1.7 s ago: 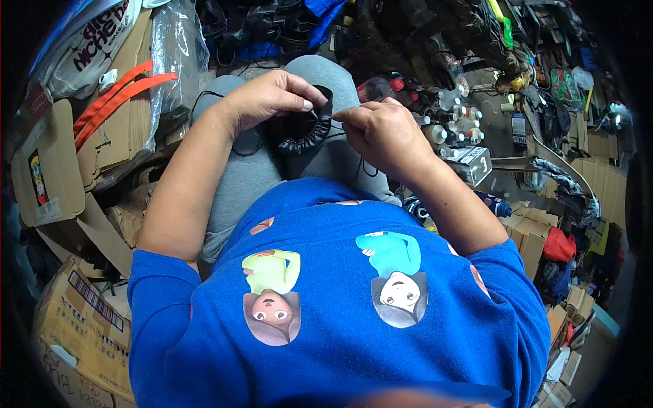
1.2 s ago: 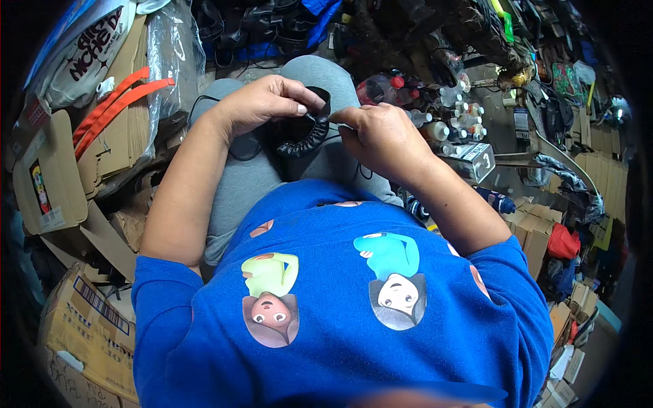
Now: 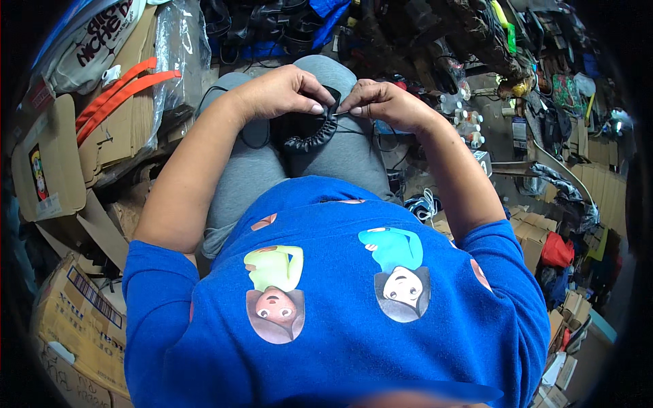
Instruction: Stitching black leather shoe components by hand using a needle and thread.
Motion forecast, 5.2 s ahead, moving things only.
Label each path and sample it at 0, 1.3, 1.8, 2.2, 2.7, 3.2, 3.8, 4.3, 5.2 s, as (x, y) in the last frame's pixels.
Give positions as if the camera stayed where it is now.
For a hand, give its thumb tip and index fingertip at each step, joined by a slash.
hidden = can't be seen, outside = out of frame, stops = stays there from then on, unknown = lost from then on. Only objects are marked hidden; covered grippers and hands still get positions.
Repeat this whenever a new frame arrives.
black leather shoe upper: (309, 128) (311, 122) (312, 121) (313, 122) (312, 123) (312, 126) (308, 132) (318, 146) (304, 144)
black thread: (250, 146) (212, 120) (211, 118) (212, 116) (216, 119) (216, 120) (211, 133) (221, 124) (207, 152)
sewing needle: (333, 112) (331, 117) (332, 116) (332, 116) (332, 116) (332, 117) (325, 119) (337, 134) (327, 135)
sewing needle: hidden (317, 118) (316, 117) (320, 117) (321, 117) (322, 118) (309, 126) (307, 130) (303, 139)
left hand: (320, 113)/(332, 104) (286, 124)/(299, 115) (287, 125)/(303, 116) (294, 121)/(308, 113) (294, 119)/(313, 113) (300, 120)/(315, 115) (297, 135)/(304, 120) (324, 137)/(322, 133) (290, 149)/(294, 137)
right hand: (353, 116)/(342, 113) (364, 121)/(339, 113) (356, 115)/(339, 113) (353, 119)/(336, 113) (352, 118)/(335, 113) (351, 123)/(335, 116) (341, 128)/(329, 113) (352, 149)/(341, 133) (340, 141)/(325, 131)

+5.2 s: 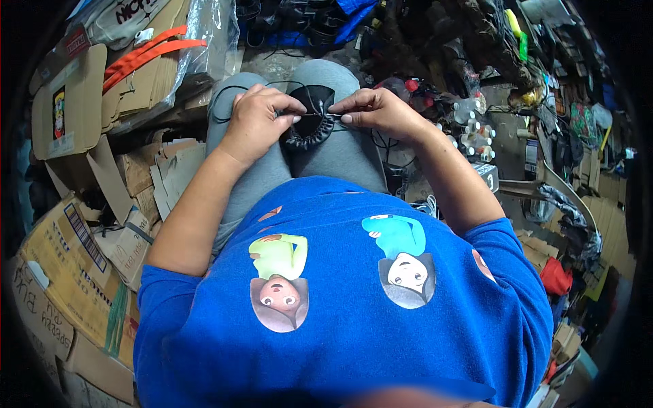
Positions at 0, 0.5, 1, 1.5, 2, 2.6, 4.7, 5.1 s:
black leather shoe upper: (309, 118) (320, 114) (310, 104) (323, 105) (312, 108) (269, 144) (314, 118) (312, 119)
black thread: (218, 112) (230, 104) (235, 87) (239, 91) (236, 90) hidden (242, 73) (244, 71)
sewing needle: (333, 114) (326, 112) (306, 105) hidden hidden hidden hidden hidden
sewing needle: (309, 114) (325, 108) (340, 102) hidden hidden hidden hidden hidden
left hand: (295, 122)/(301, 111) (313, 120)/(314, 108) (294, 107)/(295, 101) (317, 105)/(318, 101) (291, 114)/(300, 109) (276, 118)/(286, 129) (322, 112)/(335, 103) (319, 109)/(336, 102)
right hand: (344, 121)/(332, 111) (335, 115)/(332, 109) (348, 110)/(351, 105) (376, 75)/(379, 71) (349, 104)/(343, 102) (355, 19)/(336, 41) (354, 117)/(346, 108) (354, 107)/(341, 108)

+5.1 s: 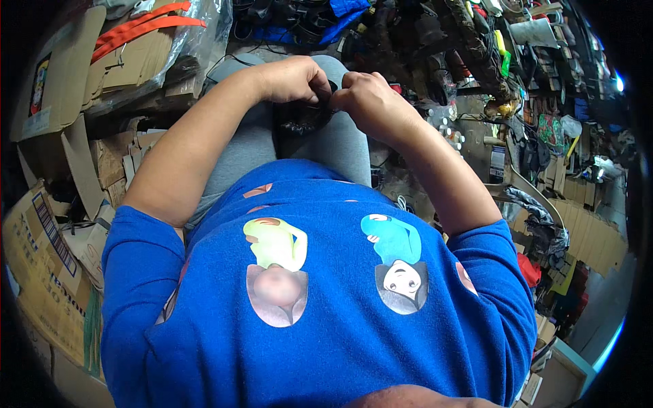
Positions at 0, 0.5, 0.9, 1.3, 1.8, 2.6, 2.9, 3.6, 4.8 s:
black thread: (240, 59) (347, 100) (347, 103) (348, 110) (210, 107) (226, 84) (227, 82) (341, 117) (337, 119)
sewing needle: hidden hidden hidden hidden hidden hidden (343, 124) (336, 107) (333, 108)
left hand: (312, 105)/(328, 100) (246, 106)/(248, 91) (217, 32)/(240, 44) (166, 62)/(176, 74) (283, 134)/(288, 111) (327, 99)/(326, 88) (334, 112)/(326, 103) (319, 103)/(330, 99) (316, 102)/(330, 100)
right hand: (348, 106)/(334, 105) (429, 97)/(415, 92) (420, 132)/(421, 134) (425, 141)/(420, 138) (331, 92)/(330, 75) (332, 118)/(338, 122) (350, 128)/(359, 140) (359, 120)/(348, 109) (354, 113)/(346, 108)

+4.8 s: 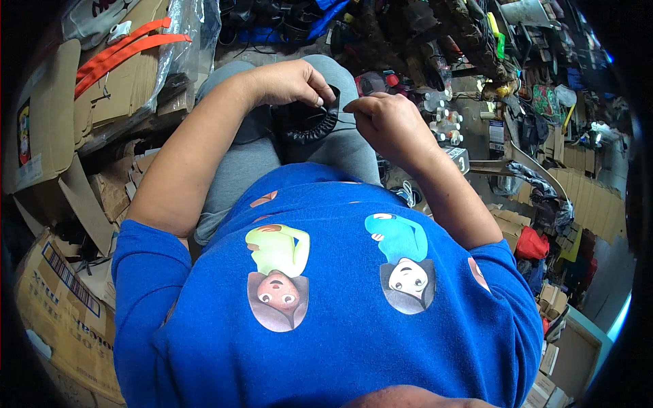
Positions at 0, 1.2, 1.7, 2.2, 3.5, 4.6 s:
black thread: (345, 124) (362, 128) (224, 92) (218, 92) (224, 93) (224, 91)
sewing needle: hidden hidden hidden (313, 110) (326, 114) (325, 112)
left hand: (318, 106)/(332, 102) (334, 111)/(347, 105) (303, 93)/(327, 85) (290, 115)/(301, 107) (303, 124)/(317, 114) (299, 113)/(316, 112)

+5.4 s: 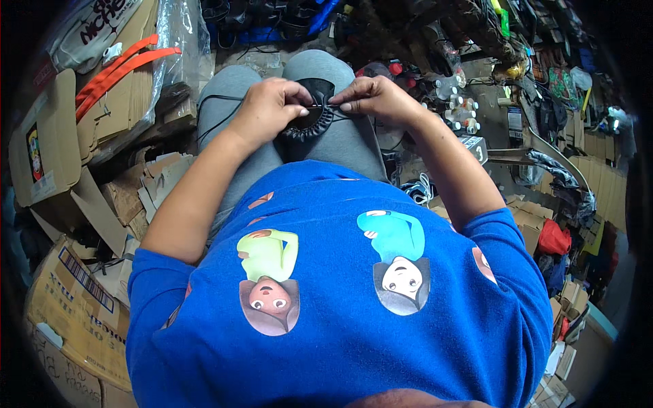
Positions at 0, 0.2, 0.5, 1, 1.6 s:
sewing needle: (315, 106) (315, 105) (319, 108) (334, 104) hidden
sewing needle: (330, 106) (329, 104) (330, 107) (309, 108) hidden
left hand: (301, 110)/(308, 100) (300, 108)/(307, 99) (307, 114)/(308, 104) (295, 113)/(296, 106) (315, 111)/(315, 102)
right hand: (343, 109)/(332, 100) (341, 108)/(331, 101) (339, 112)/(329, 104) (340, 104)/(344, 103) (370, 78)/(376, 74)

